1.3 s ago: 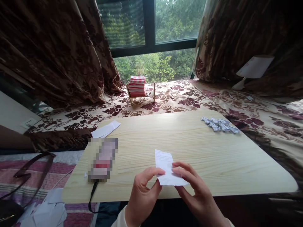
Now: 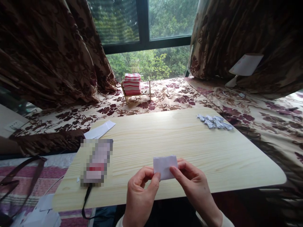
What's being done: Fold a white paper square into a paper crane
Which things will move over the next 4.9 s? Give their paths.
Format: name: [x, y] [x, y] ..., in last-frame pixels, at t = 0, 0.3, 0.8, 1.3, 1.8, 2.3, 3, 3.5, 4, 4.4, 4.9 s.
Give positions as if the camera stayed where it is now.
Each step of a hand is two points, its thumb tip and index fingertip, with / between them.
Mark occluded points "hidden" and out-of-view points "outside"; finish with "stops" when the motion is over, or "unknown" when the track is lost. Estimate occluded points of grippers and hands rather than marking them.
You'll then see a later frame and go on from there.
white paper sheet: [165, 168] [165, 168] [165, 170] [164, 170] [160, 170] [159, 173] [158, 174] [161, 179] [162, 184] [164, 178] [170, 173]
left hand: [159, 173]/[160, 180] [161, 170]/[160, 169] [159, 168]/[157, 170] [157, 167]/[155, 170] [155, 169]/[152, 171] [155, 171]/[152, 172] [154, 173]/[154, 164] [158, 175]/[158, 170] [158, 175]/[159, 175] [168, 187]/[165, 192] [167, 187]/[167, 192]
right hand: [171, 168]/[172, 175] [171, 169]/[173, 176] [172, 168]/[174, 176] [171, 169]/[172, 174] [166, 170]/[166, 173] [165, 174]/[166, 173] [164, 175]/[165, 173] [166, 174]/[164, 168] [166, 180]/[163, 180] [169, 168]/[166, 168] [178, 170]/[172, 166]

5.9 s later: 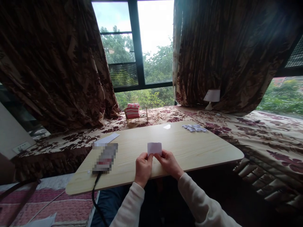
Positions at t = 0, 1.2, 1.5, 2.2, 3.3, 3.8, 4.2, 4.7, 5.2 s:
white paper sheet: [154, 149] [155, 145] [158, 143] [155, 147] [156, 152] [157, 157] stops
left hand: [153, 153]/[152, 161] [153, 151]/[153, 154] [145, 149]/[146, 150] [154, 154]/[151, 160] [155, 154]/[156, 159] [153, 154]/[155, 163] [154, 154]/[156, 161] [159, 155]/[161, 158] [154, 157]/[154, 151]
right hand: [154, 152]/[153, 151] [156, 150]/[155, 146] [158, 148]/[158, 144] [155, 152]/[154, 148] [159, 152]/[156, 149] [159, 154]/[155, 155] [159, 154]/[154, 154] [159, 153]/[157, 154] [161, 156]/[156, 159]

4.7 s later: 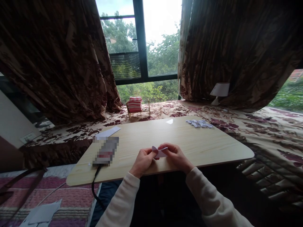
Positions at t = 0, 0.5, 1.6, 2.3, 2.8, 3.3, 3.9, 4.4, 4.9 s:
white paper sheet: [159, 152] [158, 153] [159, 157] [157, 149] [162, 167] [163, 166] [162, 168] [161, 167] [160, 165]
left hand: [161, 150]/[162, 154] [155, 153]/[156, 146] [155, 156]/[158, 161] [153, 148]/[156, 149] [157, 171]/[162, 174] [157, 170]/[160, 173] [156, 171]/[157, 175] [156, 172]/[157, 176] [156, 167]/[157, 172]
right hand: [161, 148]/[159, 150] [162, 152]/[157, 154] [161, 156]/[163, 158] [161, 147]/[159, 149] [168, 171]/[165, 172] [169, 167]/[169, 172] [169, 166]/[172, 171] [168, 167]/[172, 171] [165, 162]/[166, 166]

